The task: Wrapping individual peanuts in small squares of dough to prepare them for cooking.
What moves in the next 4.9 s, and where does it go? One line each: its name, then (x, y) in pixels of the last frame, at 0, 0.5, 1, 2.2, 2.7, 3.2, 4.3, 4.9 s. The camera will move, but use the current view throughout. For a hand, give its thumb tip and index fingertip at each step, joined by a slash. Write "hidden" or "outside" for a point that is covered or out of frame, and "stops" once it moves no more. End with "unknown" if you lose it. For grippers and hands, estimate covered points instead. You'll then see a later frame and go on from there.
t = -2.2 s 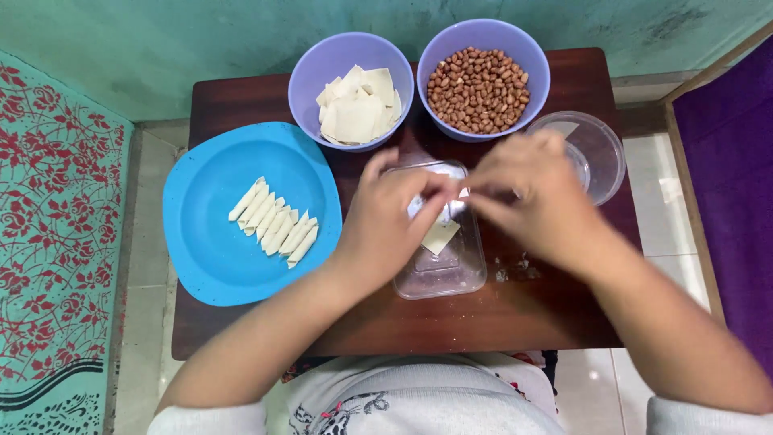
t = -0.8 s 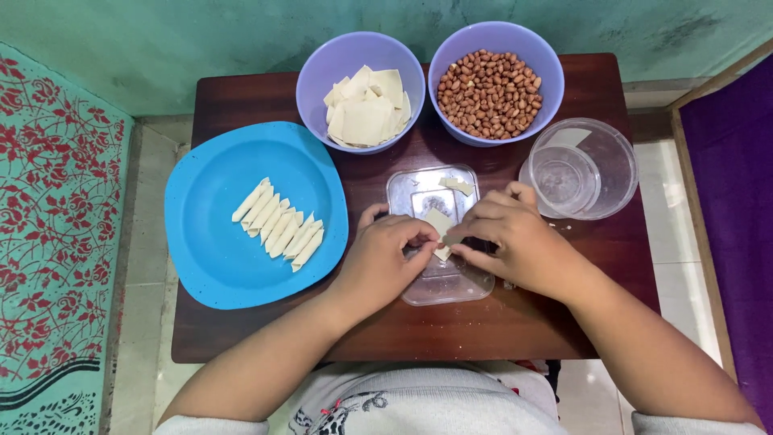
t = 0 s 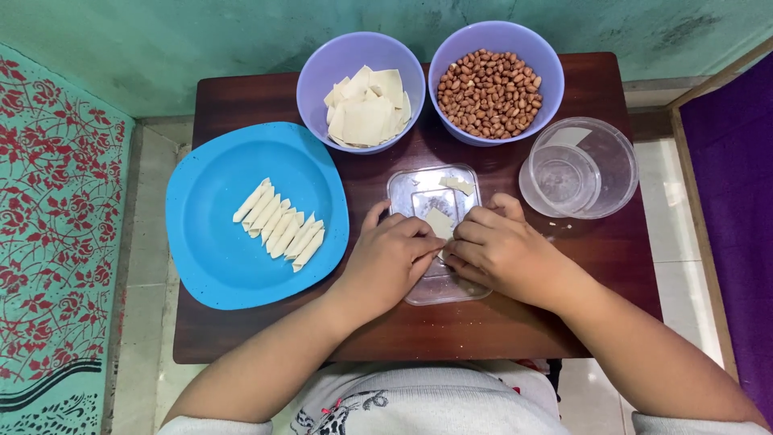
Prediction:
right hand: (447, 256)/(456, 251) (446, 261)/(455, 252) (444, 253)/(457, 251) (451, 245)/(455, 240) (450, 241)/(454, 239) (448, 241)/(456, 238) (449, 246)/(452, 233) (448, 243)/(446, 233)

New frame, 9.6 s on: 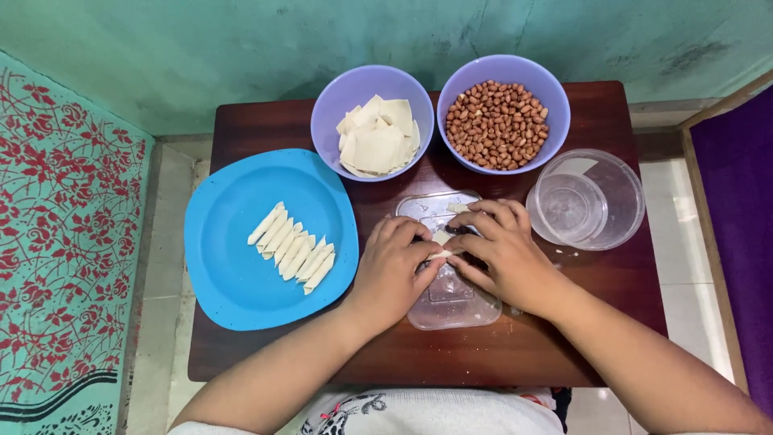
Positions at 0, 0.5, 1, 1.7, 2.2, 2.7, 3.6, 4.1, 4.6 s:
right hand: (454, 260)/(453, 249) (453, 258)/(456, 252) (453, 258)/(453, 250) (545, 202)/(572, 196) (523, 217)/(559, 223) (489, 254)/(469, 242) (480, 259)/(458, 237) (473, 265)/(443, 242) (465, 261)/(452, 240)

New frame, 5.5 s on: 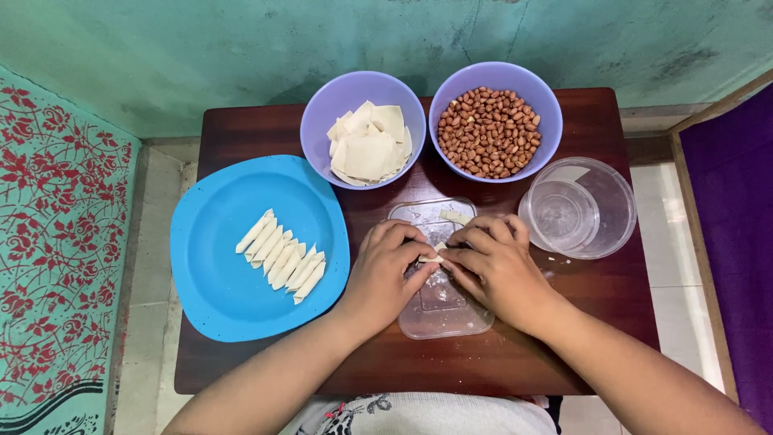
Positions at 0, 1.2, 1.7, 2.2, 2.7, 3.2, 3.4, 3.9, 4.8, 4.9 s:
left hand: (436, 267)/(431, 258) (437, 257)/(435, 249) (439, 258)/(432, 242) (441, 264)/(441, 250) (438, 259)/(439, 245) (443, 265)/(440, 252) stops
right hand: (447, 262)/(447, 256) (450, 260)/(445, 250) (446, 253)/(444, 244) (444, 268)/(447, 255) (445, 267)/(443, 233) (447, 265)/(441, 243) stops

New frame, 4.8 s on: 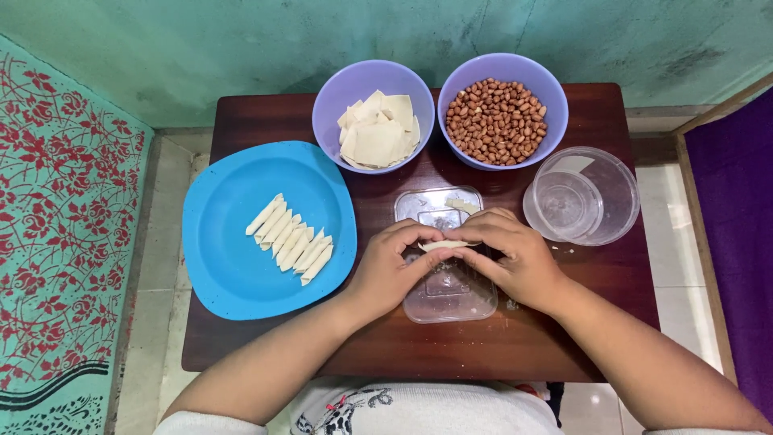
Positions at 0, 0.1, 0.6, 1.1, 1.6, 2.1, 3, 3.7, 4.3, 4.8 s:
dough square rolled into a stick: (446, 244) (448, 244) (451, 247) (448, 243) (437, 245) (346, 255) (238, 220) (237, 229) (240, 229) (243, 215)
left hand: (451, 254)/(445, 242) (448, 250)/(445, 243) (448, 251)/(447, 245) (451, 257)/(444, 239) (432, 254)/(432, 235) (338, 268)/(343, 252) (227, 227)/(229, 222) (245, 232)/(233, 225) (251, 254)/(239, 245) (281, 287)/(255, 275)
right hand: (455, 251)/(450, 235) (454, 252)/(449, 233) (452, 254)/(444, 238) (456, 248)/(448, 234) (450, 251)/(442, 238) (368, 266)/(341, 249) (248, 213)/(242, 215) (249, 222)/(248, 219) (251, 218)/(244, 221) (269, 240)/(260, 237)

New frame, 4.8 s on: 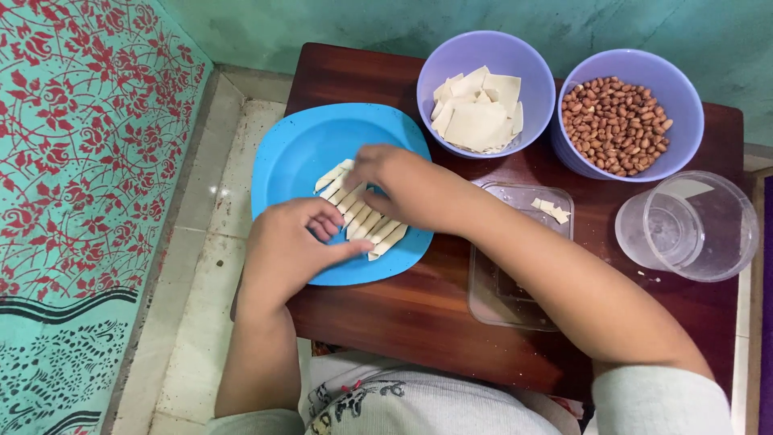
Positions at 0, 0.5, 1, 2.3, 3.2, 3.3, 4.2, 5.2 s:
flat dough square: (475, 126) (475, 126) (475, 126) (477, 129) (519, 273) (520, 273) (520, 272) (514, 275)
finished dough roll: (383, 232) (385, 234) (380, 233) (398, 222) stops
left hand: (366, 250)/(338, 230) (358, 252)/(356, 236) (360, 248)/(361, 236) (461, 148)/(468, 112) (533, 271)/(549, 244) (528, 274)/(547, 241) (521, 273)/(527, 255) (517, 265)/(514, 260)
right hand: (365, 198)/(354, 193) (408, 242)/(399, 233) (405, 242)/(397, 239) (505, 145)/(510, 128) (561, 286)/(547, 269) (554, 284)/(545, 261) (565, 291)/(557, 279) (542, 280)/(545, 271)

